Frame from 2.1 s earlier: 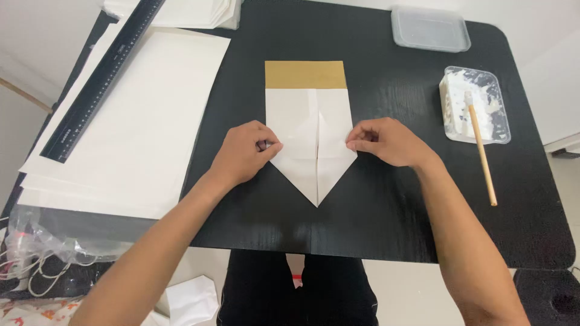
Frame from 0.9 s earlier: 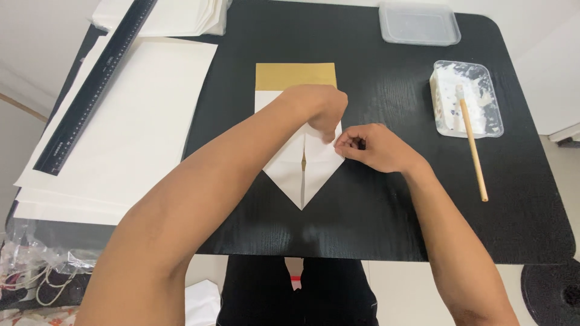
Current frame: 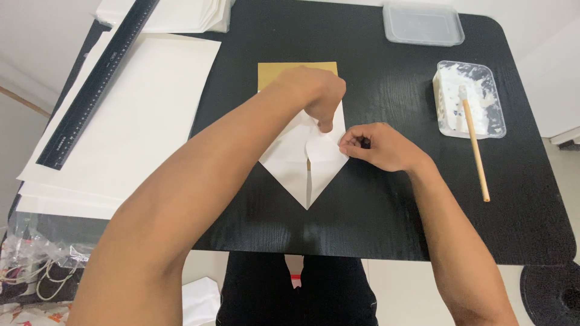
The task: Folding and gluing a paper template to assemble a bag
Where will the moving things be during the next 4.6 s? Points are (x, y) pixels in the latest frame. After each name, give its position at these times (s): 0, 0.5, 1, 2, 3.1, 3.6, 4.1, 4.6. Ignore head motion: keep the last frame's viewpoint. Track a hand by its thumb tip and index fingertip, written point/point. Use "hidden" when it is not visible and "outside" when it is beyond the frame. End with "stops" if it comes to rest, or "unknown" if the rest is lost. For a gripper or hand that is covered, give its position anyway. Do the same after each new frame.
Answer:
left hand: (324, 126)/(325, 111) (310, 113)/(314, 109) (307, 129)/(311, 121) (306, 116)/(312, 117) (323, 119)/(321, 113) (315, 116)/(316, 106) (306, 120)/(311, 110) (300, 125)/(305, 111)
right hand: (344, 149)/(342, 151) (344, 148)/(341, 149) (307, 152)/(316, 105) (321, 122)/(320, 114) (331, 125)/(328, 123) (320, 123)/(317, 119) (317, 121)/(315, 116) (343, 125)/(336, 119)

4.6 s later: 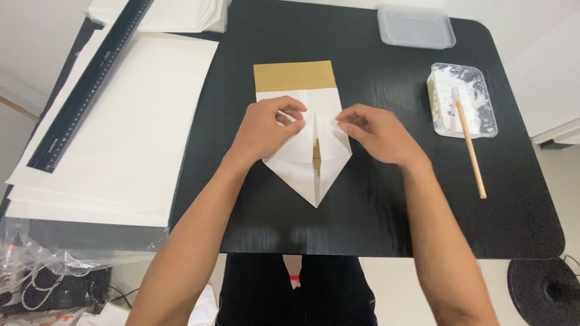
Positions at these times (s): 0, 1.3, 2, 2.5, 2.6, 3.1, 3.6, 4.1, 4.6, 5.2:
left hand: (301, 125)/(305, 111) (299, 115)/(302, 111) (270, 148)/(274, 142) (271, 151)/(274, 150) (272, 149)/(275, 148) (270, 152)/(274, 148) (280, 128)/(280, 118) (332, 137)/(327, 132) (327, 132)/(319, 126) (318, 125)/(304, 111)
right hand: (343, 125)/(336, 119) (348, 150)/(344, 145) (347, 150)/(345, 146) (349, 163)/(345, 156) (349, 177)/(340, 170) (342, 189)/(328, 185) (338, 145)/(339, 143) stops

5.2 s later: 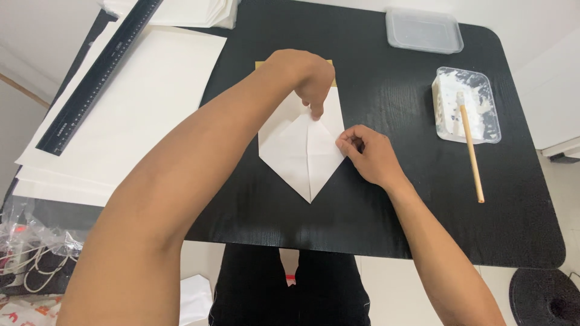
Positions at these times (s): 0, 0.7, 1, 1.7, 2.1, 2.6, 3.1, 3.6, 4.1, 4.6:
left hand: (318, 120)/(306, 107) (317, 118)/(306, 103) (314, 114)/(301, 100) (286, 122)/(287, 119) (282, 141)/(286, 128) (283, 133)/(288, 128) (283, 134)/(289, 129) (305, 140)/(303, 128) (300, 139)/(300, 127) (288, 135)/(294, 128)
right hand: (340, 142)/(339, 145) (340, 143)/(340, 145) (341, 143)/(341, 144) (341, 144)/(341, 141) (334, 144)/(335, 138) (323, 133)/(323, 128) (326, 135)/(324, 130) (323, 135)/(323, 129) (320, 137)/(319, 127) (315, 138)/(311, 123)

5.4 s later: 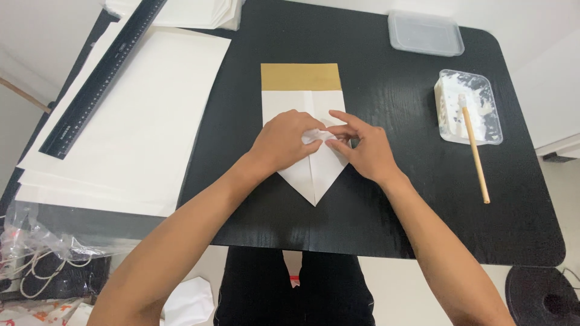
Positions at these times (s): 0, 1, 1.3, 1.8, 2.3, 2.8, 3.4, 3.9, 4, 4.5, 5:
left hand: (320, 141)/(324, 130) (331, 135)/(335, 132) (327, 131)/(328, 129) (327, 129)/(330, 127) (295, 138)/(296, 130) (287, 141)/(289, 137) (284, 140)/(287, 137) (285, 141)/(288, 137) (286, 141)/(288, 135) (288, 137)/(294, 132) (287, 139)/(294, 141)
right hand: (330, 144)/(330, 113) (337, 144)/(337, 117) (336, 144)/(335, 121) (336, 144)/(337, 120) (337, 145)/(335, 127) (307, 140)/(302, 116) (296, 137)/(296, 135) (321, 123)/(318, 109) (333, 127)/(328, 115) (333, 138)/(328, 133) (335, 142)/(328, 141)

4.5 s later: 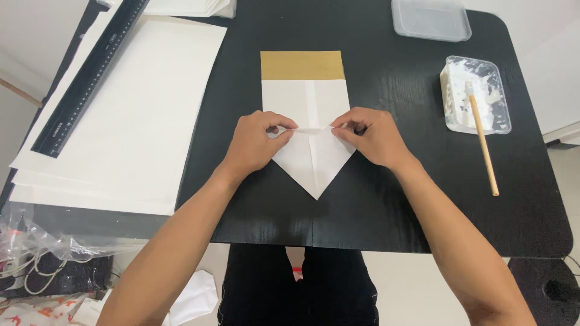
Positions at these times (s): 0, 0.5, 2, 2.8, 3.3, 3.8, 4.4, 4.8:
wooden-handled glue brush: (481, 138) (481, 138) (481, 138) (542, 117) (556, 85) (549, 95) (463, 162) (413, 188)
left hand: (290, 132)/(296, 127) (288, 134)/(296, 135) (290, 147)/(305, 128) (290, 133)/(290, 132) stops
right hand: (336, 132)/(331, 127) (339, 136)/(331, 136) (408, 141)/(384, 129) (526, 109)/(522, 108) (557, 80)/(538, 92) (546, 88)/(526, 104) (482, 167)/(478, 170) (409, 190)/(413, 185)

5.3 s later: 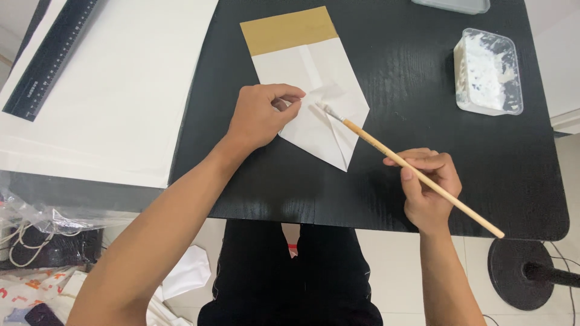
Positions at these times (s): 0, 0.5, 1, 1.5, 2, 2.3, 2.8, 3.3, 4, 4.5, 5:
wooden-handled glue brush: (411, 168) (406, 162) (405, 160) (401, 160) (403, 163) (409, 161) (397, 167) (401, 165) (394, 170) stops
right hand: (401, 161)/(408, 164) (396, 155)/(403, 157) (398, 152)/(402, 151) (392, 154)/(389, 151) (393, 156)/(394, 153) (398, 156)/(401, 151) (386, 158)/(391, 158) (393, 156)/(397, 158) (377, 156)/(385, 156) (379, 157)/(384, 157) (382, 158)/(386, 161)

